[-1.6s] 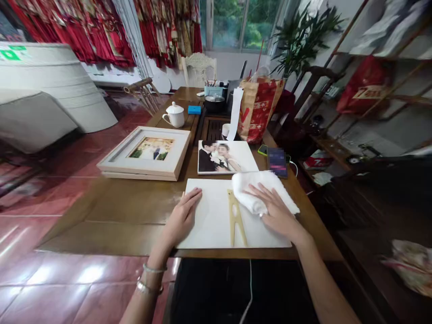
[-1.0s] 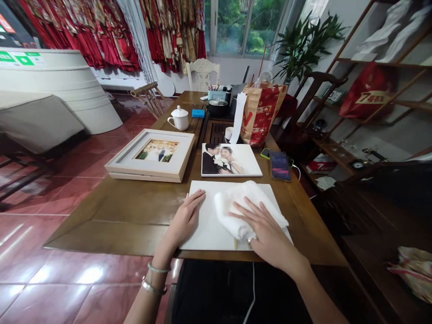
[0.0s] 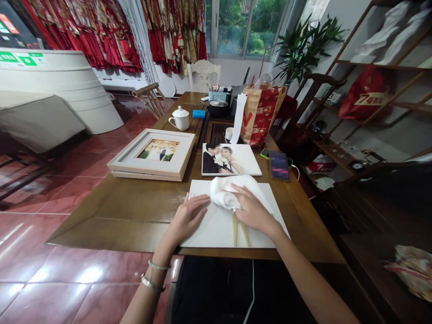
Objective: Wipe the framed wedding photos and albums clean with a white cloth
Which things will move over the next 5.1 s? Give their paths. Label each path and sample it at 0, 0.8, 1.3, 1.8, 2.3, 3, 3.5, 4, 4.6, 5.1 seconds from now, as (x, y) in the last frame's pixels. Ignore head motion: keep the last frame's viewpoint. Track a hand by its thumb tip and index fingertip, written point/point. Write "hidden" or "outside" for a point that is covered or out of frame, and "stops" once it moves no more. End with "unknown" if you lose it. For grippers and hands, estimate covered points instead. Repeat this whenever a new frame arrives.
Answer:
white cloth: (234, 192) (256, 188) (237, 228) (252, 194) (256, 211) (280, 252) (266, 193) (277, 239) (245, 205) (272, 205)
left hand: (206, 209)/(212, 203) (205, 208)/(209, 197) stops
right hand: (237, 208)/(221, 192) (250, 202)/(238, 184) (247, 256)/(220, 237) (243, 210)/(230, 189) (262, 229)/(247, 212) (291, 289)/(258, 261) (259, 209)/(243, 186) (284, 261)/(266, 237) (242, 233)/(220, 204) (268, 222)/(255, 200)

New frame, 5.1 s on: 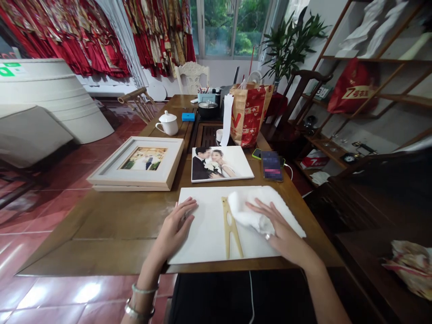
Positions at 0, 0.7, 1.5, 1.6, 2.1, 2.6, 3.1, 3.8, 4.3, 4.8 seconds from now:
white cloth: (265, 211) (235, 240) (222, 238) (225, 224) (223, 197) (227, 195) (219, 232) (260, 200) (256, 239) (236, 220)
left hand: (193, 216)/(199, 206) (188, 215)/(197, 202) (193, 219)/(202, 208) (195, 220)/(203, 211) (197, 221)/(203, 214) (197, 221)/(203, 215) (186, 215)/(197, 203) (193, 219)/(201, 211) stops
right hand: (262, 230)/(247, 206) (251, 283)/(211, 254) (235, 267)/(210, 249) (240, 245)/(222, 229) (210, 205)/(208, 200) (223, 203)/(219, 196) (221, 266)/(195, 244) (254, 218)/(237, 194) (246, 265)/(229, 233) (229, 248)/(207, 216)

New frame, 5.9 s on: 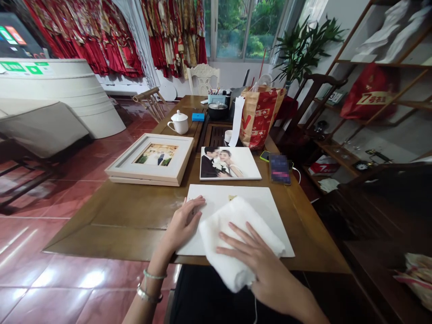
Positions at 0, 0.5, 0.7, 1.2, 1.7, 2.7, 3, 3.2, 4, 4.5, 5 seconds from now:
white cloth: (240, 239) (269, 199) (276, 230) (273, 210) (276, 238) (246, 251) (257, 212) (245, 207) (242, 202) (220, 194) (244, 204)
left hand: (199, 213)/(206, 203) (200, 212)/(207, 205) (201, 213)/(207, 205) (201, 213)/(208, 206) (200, 212)/(208, 207) (200, 212)/(205, 200) (200, 213)/(206, 201) (197, 208)/(204, 197) (206, 217)/(212, 214) (210, 225)/(212, 219) (199, 211)/(204, 198)
right hand: (260, 281)/(216, 251) (268, 219)/(246, 195) (284, 264)/(250, 227) (273, 233)/(250, 206) (279, 269)/(248, 229) (243, 296)/(220, 257) (252, 227)/(235, 201) (232, 223)/(221, 198) (244, 219)/(229, 196) (219, 209)/(207, 192) (235, 223)/(220, 202)

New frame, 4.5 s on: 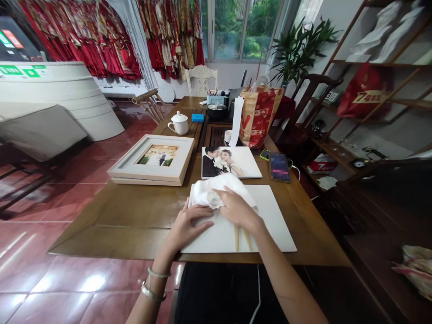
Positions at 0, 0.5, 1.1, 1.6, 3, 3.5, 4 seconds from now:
white cloth: (221, 193) (245, 202) (268, 200) (240, 223) (252, 194) (256, 236) (237, 210)
left hand: (213, 223)/(214, 217) (202, 210)/(206, 197) (207, 216)/(211, 207) (205, 215)/(209, 212) (206, 213)/(210, 200) (202, 209)/(210, 200) (194, 208)/(188, 194)
right hand: (222, 207)/(209, 191) (237, 220)/(222, 200) (275, 222)/(255, 202) (242, 250)/(213, 226) (250, 213)/(233, 193) (279, 257)/(254, 243) (236, 236)/(212, 215)

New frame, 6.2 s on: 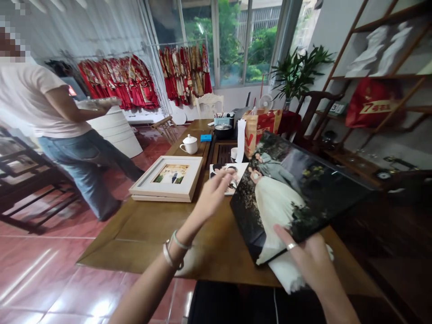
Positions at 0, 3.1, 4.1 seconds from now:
small white wedding portrait panel: (226, 177) (236, 177) (237, 176)

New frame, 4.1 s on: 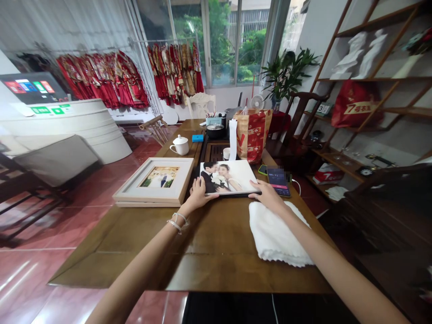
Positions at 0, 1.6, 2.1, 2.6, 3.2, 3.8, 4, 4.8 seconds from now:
white cloth: (280, 233) (281, 226) (282, 227) (327, 224) (315, 244) (289, 232) (288, 228) (286, 228)
wooden framed wedding photo with golden backdrop: (158, 178) (159, 178) (158, 171) (152, 186) (224, 238) (235, 236) stops
left hand: (219, 196)/(204, 176) (138, 176)/(135, 176) (134, 169)/(129, 177) (115, 205)/(120, 220) (187, 251)/(187, 252) (201, 246)/(197, 248) (204, 245)/(199, 247) (205, 244)/(209, 221)
right hand: (250, 195)/(248, 181) (283, 243)/(266, 222) (285, 246)/(265, 222) (325, 228)/(336, 216) (340, 243)/(315, 230) (313, 227)/(291, 218) (309, 223)/(289, 215) (304, 223)/(288, 217)

